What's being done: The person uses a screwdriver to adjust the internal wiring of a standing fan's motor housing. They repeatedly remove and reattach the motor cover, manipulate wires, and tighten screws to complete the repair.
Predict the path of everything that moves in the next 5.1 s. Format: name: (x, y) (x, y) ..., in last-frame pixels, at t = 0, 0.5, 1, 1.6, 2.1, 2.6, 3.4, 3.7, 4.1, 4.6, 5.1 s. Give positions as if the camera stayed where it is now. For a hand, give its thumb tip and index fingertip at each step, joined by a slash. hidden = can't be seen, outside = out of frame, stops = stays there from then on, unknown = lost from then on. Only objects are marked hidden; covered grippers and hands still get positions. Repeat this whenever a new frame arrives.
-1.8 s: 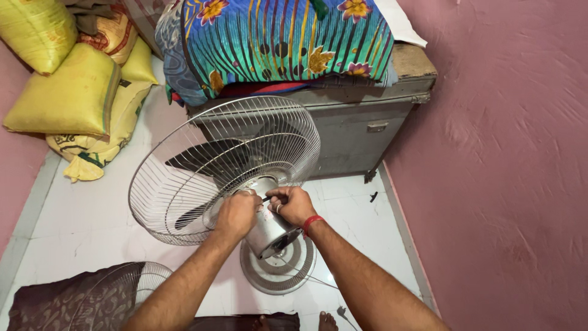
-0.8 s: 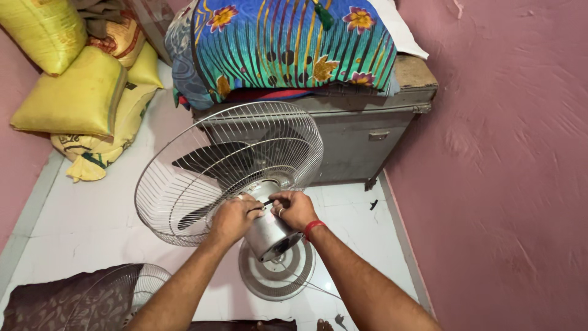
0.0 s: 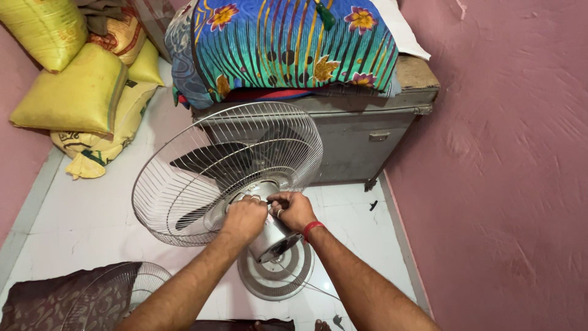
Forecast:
silver motor cover: (273, 237) (273, 237) (273, 237) (273, 237) (273, 237) (273, 237) (271, 227) (272, 224) (270, 225) (269, 228) (271, 230)
left hand: (259, 214)/(259, 210) (263, 211)/(259, 205) (267, 208)/(260, 207) (263, 205)/(256, 204) (264, 208)/(260, 207) (259, 212)/(259, 209) (262, 211)/(248, 224) (266, 209)/(262, 213) (265, 210)/(258, 219) (265, 214)/(255, 224) (267, 217)/(255, 226)
right hand: (274, 212)/(270, 200) (275, 210)/(270, 201) (275, 209)/(270, 200) (274, 209)/(270, 199) (272, 210)/(270, 200) (273, 211)/(271, 200) (274, 211)/(282, 207) (274, 211)/(274, 207) (272, 215)/(274, 211) (271, 217)/(272, 212) (273, 217)/(277, 212)

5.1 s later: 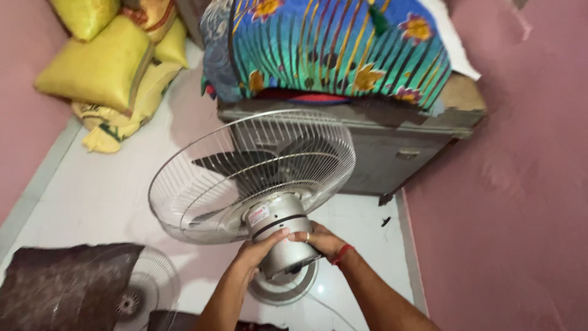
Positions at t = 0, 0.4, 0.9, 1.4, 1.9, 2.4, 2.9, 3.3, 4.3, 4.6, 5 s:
left hand: (283, 234)/(267, 237) (244, 234)/(250, 238) (273, 208)/(275, 217) (279, 208)/(283, 208) (291, 221)/(288, 229) (435, 325)/(428, 328) outside outside outside outside (275, 252)/(267, 240)
right hand: (291, 236)/(293, 227) (302, 228)/(317, 214) (299, 210)/(295, 200) (289, 214)/(286, 203) (298, 233)/(297, 227) outside outside outside outside outside (295, 248)/(293, 241)

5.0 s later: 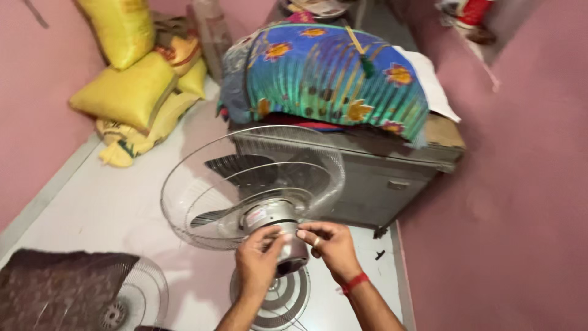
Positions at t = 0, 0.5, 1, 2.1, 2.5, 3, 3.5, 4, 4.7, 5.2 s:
small metal screw: hidden hidden hidden hidden hidden (338, 163) (353, 174) (362, 178) (364, 182) (370, 200)
small metal screw: hidden hidden hidden hidden hidden (351, 168) (368, 176) (383, 177) (389, 176) (383, 205)
left hand: (287, 236)/(280, 227) (278, 244)/(268, 219) (280, 240)/(274, 216) (286, 212)/(291, 214) (301, 183)/(309, 184) (327, 161)/(339, 158) (340, 178)/(342, 167) (352, 182)/(351, 169) (356, 181)/(356, 171) (360, 199)/(360, 182)
right hand: (302, 236)/(301, 232) (285, 228)/(280, 221) (282, 228)/(278, 224) (316, 226)/(312, 219) (330, 196)/(331, 189) (351, 179)/(356, 156) (367, 191)/(385, 158) (380, 190)/(431, 134) (384, 179)/(438, 97) (429, 236)/(458, 136)

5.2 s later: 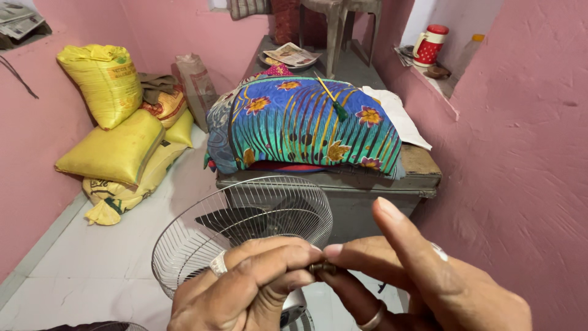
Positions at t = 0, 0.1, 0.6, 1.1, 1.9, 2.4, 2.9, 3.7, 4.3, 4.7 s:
silver motor cover: (293, 303) (293, 303) (293, 303) (293, 303) (293, 303) (293, 303) (264, 290) (261, 287) (267, 303) (273, 314)
small metal screw: (315, 268) (316, 274) (313, 278) (305, 259) hidden hidden hidden hidden hidden hidden
left hand: (306, 267)/(305, 252) (304, 269)/(308, 254) (310, 277)/(308, 259) (300, 261)/(307, 253) (301, 230)/(306, 229) (272, 266)/(272, 277) (249, 273)/(235, 292) (253, 270)/(242, 283) (262, 300)/(255, 298) outside/(255, 297)
right hand: (371, 291)/(380, 203) (368, 287)/(389, 203) (349, 299)/(408, 191) (333, 281)/(396, 192) (380, 236)/(375, 230) (348, 284)/(339, 296) (275, 274)/(284, 291) (266, 281)/(282, 296) (277, 312)/(288, 297) outside/(291, 305)

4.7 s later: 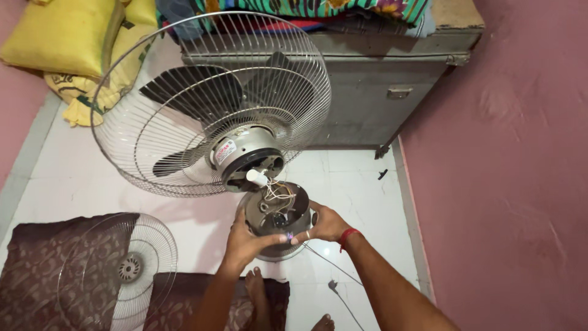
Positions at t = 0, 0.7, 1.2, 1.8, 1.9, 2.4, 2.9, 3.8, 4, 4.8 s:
silver motor cover: (278, 213) (283, 215) (288, 209) (285, 195) stops
left hand: (284, 238)/(258, 197) (280, 242)/(256, 205) (254, 235)/(239, 214) (360, 263)/(358, 263) (376, 270)/(370, 273) (397, 288)/(394, 289) (406, 294)/(409, 291) (416, 291)/(417, 286) (408, 275)/(407, 270) (395, 236)/(390, 232)
right hand: (295, 245)/(299, 202) (290, 245)/(304, 204) (298, 241)/(316, 200) (394, 279)/(391, 275) (410, 290)/(403, 288) (423, 315)/(416, 310) (426, 310)/(421, 307) (422, 290)/(410, 291) (426, 280)/(405, 278) (428, 186)/(415, 187)

